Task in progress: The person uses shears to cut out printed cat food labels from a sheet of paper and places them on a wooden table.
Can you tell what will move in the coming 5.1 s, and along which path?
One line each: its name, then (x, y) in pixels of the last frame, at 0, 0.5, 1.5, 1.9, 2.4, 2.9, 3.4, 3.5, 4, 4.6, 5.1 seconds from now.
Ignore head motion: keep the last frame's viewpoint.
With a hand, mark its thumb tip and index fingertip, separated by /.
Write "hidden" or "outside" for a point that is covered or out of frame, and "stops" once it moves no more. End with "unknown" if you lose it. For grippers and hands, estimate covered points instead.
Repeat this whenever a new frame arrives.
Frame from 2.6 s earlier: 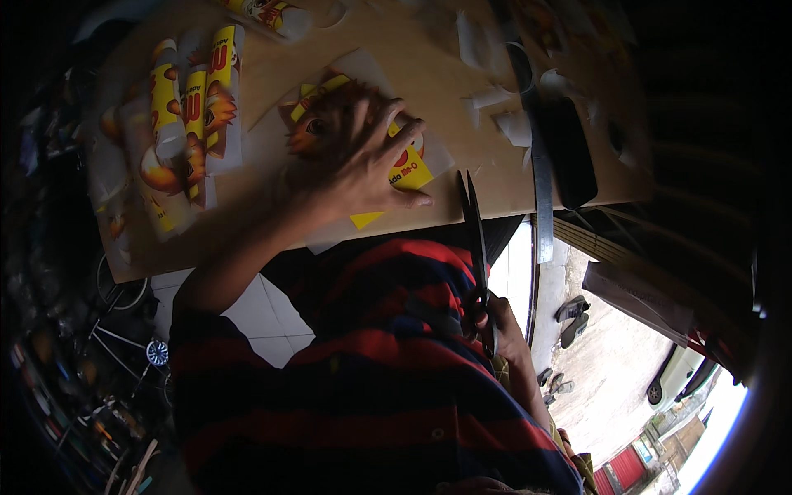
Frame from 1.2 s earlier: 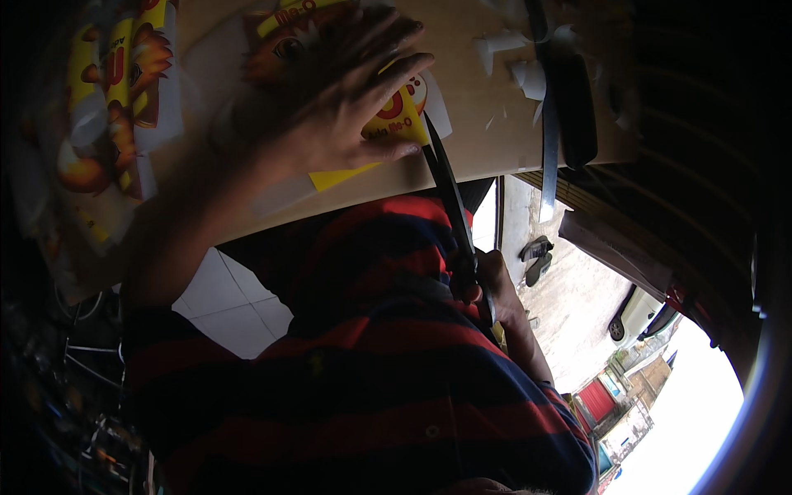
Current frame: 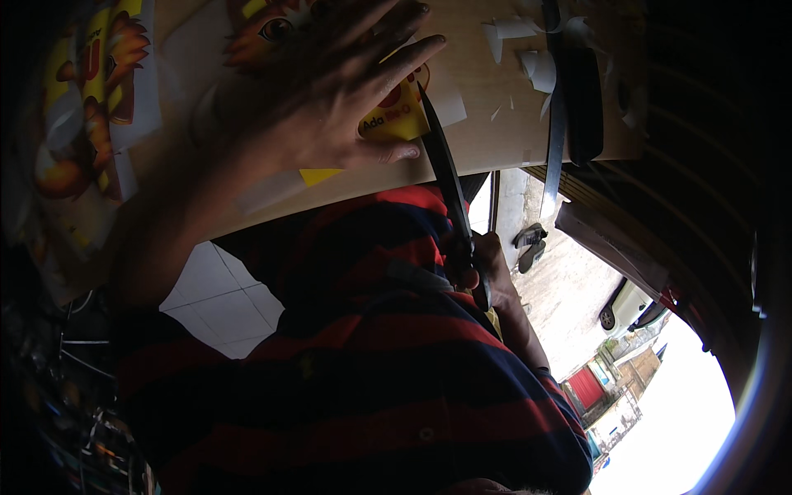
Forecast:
large black shears: (455, 202) (456, 200) (453, 197) (447, 198) (442, 196) (438, 191) (434, 190) (433, 190) (433, 188) (437, 185) (443, 181)
printed Me-O cat label sheet: (322, 84) (319, 85) (317, 83) (320, 82) (315, 83) (310, 94) (309, 98) stops
left hand: (416, 157)/(432, 33) (412, 150)/(430, 30) (418, 157)/(433, 26) (412, 138)/(447, 34) (407, 136)/(438, 34) (419, 116)/(430, 21) (415, 117)/(412, 22) (415, 119)/(410, 23) stops
right hand: (459, 282)/(443, 254) (458, 279)/(451, 252) (456, 281)/(444, 249) (444, 278)/(436, 248) (436, 278)/(432, 249) (446, 276)/(423, 245) (432, 275)/(412, 243) (429, 275)/(411, 243) (421, 270)/(409, 244) (426, 266)/(412, 237) (426, 259)/(421, 233)

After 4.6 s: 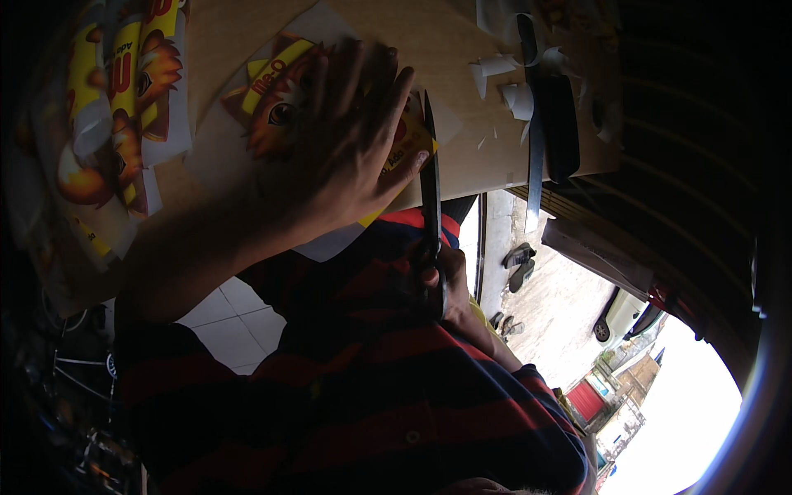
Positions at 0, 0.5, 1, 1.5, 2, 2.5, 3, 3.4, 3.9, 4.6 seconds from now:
large black shears: (432, 208) (438, 204) (442, 202) (443, 198) (451, 191) (455, 196) (454, 191) (461, 185) (468, 159) (454, 242)
printed Me-O cat label sheet: (324, 136) (325, 135) (323, 133) (321, 135) (321, 134) (324, 133) (317, 136) (316, 137) (317, 134) (303, 111)
left hand: (417, 153)/(411, 66) (415, 155)/(413, 69) (414, 143)/(396, 60) (413, 154)/(387, 73) (416, 156)/(387, 73) (407, 152)/(386, 65) (415, 163)/(368, 58) (415, 160)/(369, 55) (407, 150)/(378, 59) (369, 156)/(401, 80)
right hand: (426, 280)/(410, 257) (426, 273)/(418, 253) (425, 274)/(426, 253) (434, 268)/(433, 251) (442, 261)/(446, 241) (445, 269)/(450, 247) (445, 261)/(447, 238) (447, 258)/(456, 235) (463, 220)/(461, 211) (470, 316)/(455, 298)

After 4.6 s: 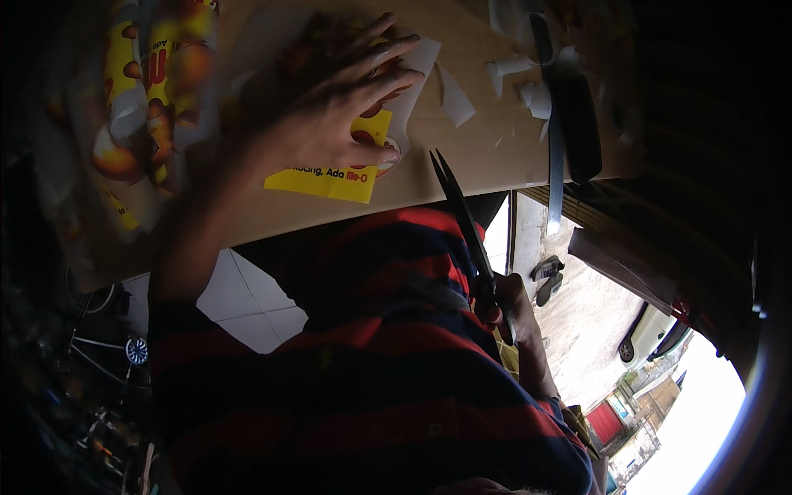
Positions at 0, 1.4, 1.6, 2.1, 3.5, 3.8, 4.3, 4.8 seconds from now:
large black shears: (474, 241) (454, 239) (448, 238) (448, 239) (438, 230) (451, 229) (458, 218) (456, 217)
printed Me-O cat label sheet: (328, 109) (327, 107) (327, 106) (331, 107) (327, 116) (324, 120) stops
left hand: (391, 152)/(419, 80) (370, 153)/(434, 73) (381, 151)/(434, 68) (408, 150)/(425, 53) (383, 165)/(371, 115) (396, 170)/(391, 152) (385, 159)/(388, 143) (389, 174)/(374, 105)
right hand: (486, 314)/(474, 299) (470, 303)/(459, 286) (463, 307)/(459, 288) (462, 310)/(453, 287) (458, 306)/(444, 270) (472, 305)/(454, 279) (473, 293)/(454, 269) (472, 291)/(457, 268)

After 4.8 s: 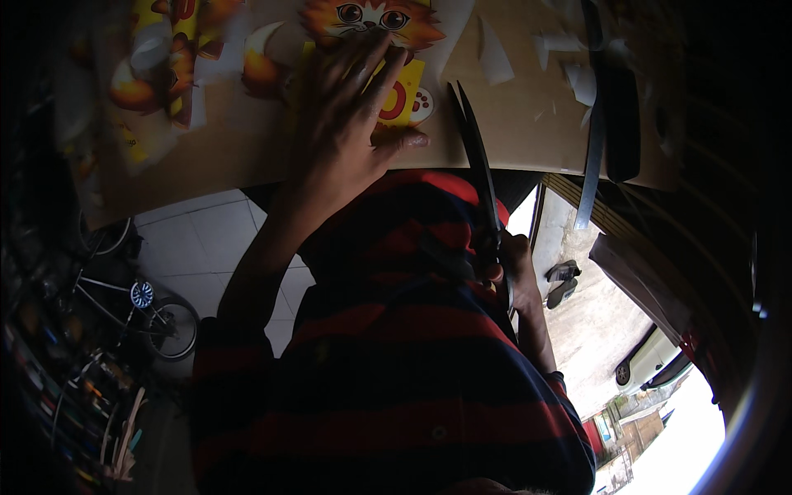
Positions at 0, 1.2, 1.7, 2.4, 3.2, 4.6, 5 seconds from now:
large black shears: (484, 192) (466, 183) (469, 177) (472, 176) (482, 182) (488, 184) (489, 185)
left hand: (418, 131)/(410, 56) (422, 121)/(436, 103) (433, 122)/(446, 100) (441, 126)/(448, 96) (429, 133)/(437, 113) (427, 138)/(438, 122) (428, 138)/(438, 124)
right hand: (488, 273)/(476, 248) (472, 266)/(457, 219) (462, 265)/(452, 228) (458, 253)/(454, 227) (482, 269)/(480, 237) (484, 269)/(492, 244) (479, 260)/(490, 243)

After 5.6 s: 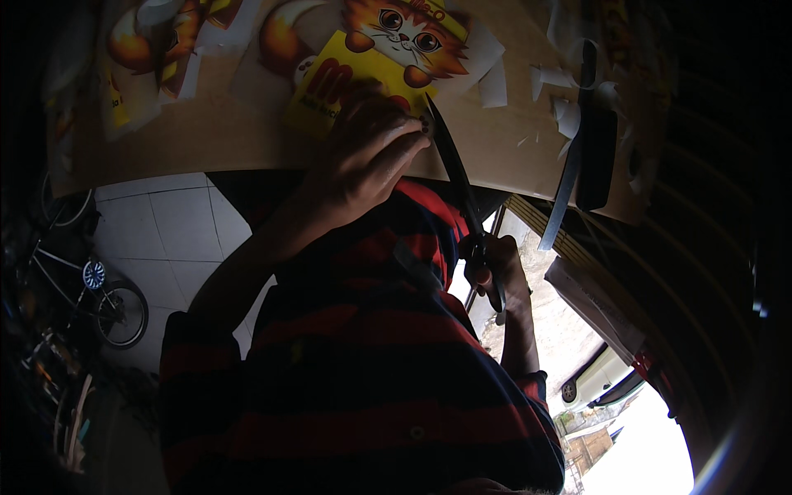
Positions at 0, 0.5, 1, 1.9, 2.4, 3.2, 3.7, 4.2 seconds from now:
printed Me-O cat label sheet: (364, 72) (364, 72) (368, 71) (379, 70) (387, 70) (376, 80) (376, 78) (379, 74)
left hand: (410, 150)/(424, 140) (411, 151)/(424, 141) (410, 153)/(418, 143) (395, 157)/(418, 148) (396, 155)/(415, 155) (420, 142)/(434, 132) (419, 161)/(432, 132) (390, 139)/(412, 132)
right hand: (463, 269)/(465, 262) (462, 269)/(465, 253) (485, 278)/(475, 256) (492, 276)/(485, 248) (498, 276)/(491, 246) (452, 279)/(441, 255) (459, 268)/(452, 241) (481, 269)/(473, 245)

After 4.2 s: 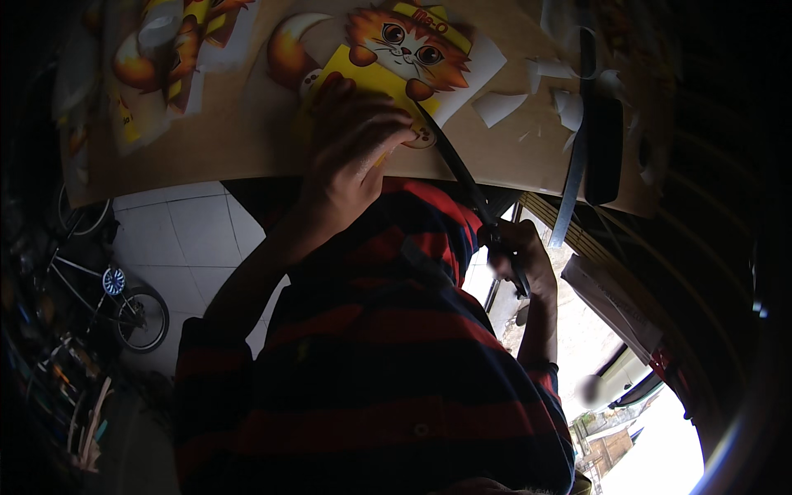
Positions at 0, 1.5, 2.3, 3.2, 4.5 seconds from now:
large black shears: (476, 194) (459, 198) (483, 195) (490, 191) (486, 186)
printed Me-O cat label sheet: (374, 79) (377, 107) stops
left hand: (390, 142)/(409, 134) (449, 181)/(465, 130) (446, 159)/(460, 137) (457, 137)/(442, 120) (450, 161)/(459, 133)
right hand: (488, 268)/(481, 245) (444, 263)/(437, 247) (467, 256)/(471, 245) (487, 261)/(480, 247) (473, 251)/(475, 242)

